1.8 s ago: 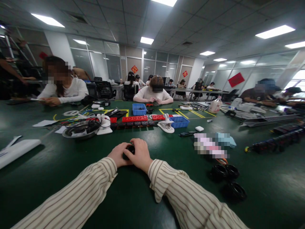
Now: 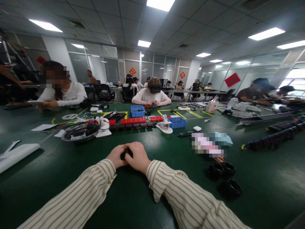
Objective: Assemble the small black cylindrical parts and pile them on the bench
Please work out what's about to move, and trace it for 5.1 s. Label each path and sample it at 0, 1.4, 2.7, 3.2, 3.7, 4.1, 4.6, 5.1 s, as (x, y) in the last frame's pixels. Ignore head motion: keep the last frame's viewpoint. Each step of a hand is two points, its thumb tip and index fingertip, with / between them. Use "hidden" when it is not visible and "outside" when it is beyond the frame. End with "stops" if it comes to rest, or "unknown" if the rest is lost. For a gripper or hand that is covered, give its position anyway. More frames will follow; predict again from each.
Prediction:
black cylindrical ring, wider: (125, 155) (127, 153) (125, 151) (124, 155) outside outside (248, 188) (245, 187)
black cylindrical ring, narrower: (128, 152) (129, 150) (141, 144) (142, 147) stops
left hand: (128, 160)/(130, 150) (128, 159)/(129, 151) (130, 155)/(126, 148) (117, 142)/(120, 137) (127, 146)/(127, 141) (131, 152)/(128, 144) (131, 152)/(128, 144) (147, 148)/(144, 140)
right hand: (126, 154)/(124, 148) (122, 155)/(129, 145) (139, 144)/(141, 137) (123, 160)/(120, 152) outside/(153, 217) (259, 223)/(256, 207) (248, 189)/(256, 175) (275, 196)/(272, 196)

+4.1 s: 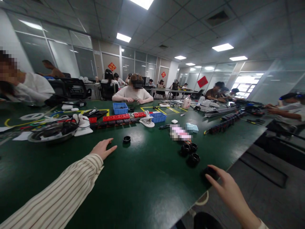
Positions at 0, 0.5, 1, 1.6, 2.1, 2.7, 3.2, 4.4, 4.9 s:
black cylindrical ring, wider: (211, 175) (203, 156) stops
black cylindrical ring, narrower: (127, 140) (127, 140) (127, 140) (123, 172) (132, 193) (233, 157) (204, 153) hidden hidden
left hand: (116, 145)/(113, 139) (116, 145)/(113, 139) (132, 140)/(128, 134) (127, 179)/(132, 160) (128, 216)/(137, 173) (131, 203)/(139, 180) (131, 201)/(138, 180) unknown
right hand: (207, 174)/(207, 167) (204, 157)/(209, 148) (217, 157)/(216, 159) (140, 199)/(136, 170) (134, 209)/(133, 200) (224, 158)/(231, 153) (202, 155)/(203, 148) (47, 175)/(54, 162) outside

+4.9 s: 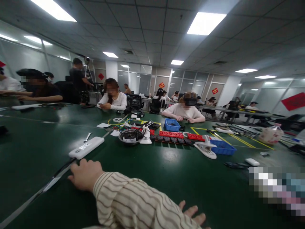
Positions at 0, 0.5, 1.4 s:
black cylindrical ring assembly: (79, 172) (155, 162) (186, 168)
right hand: (68, 177)/(75, 167) (149, 163)/(149, 159) (176, 166)/(174, 163)

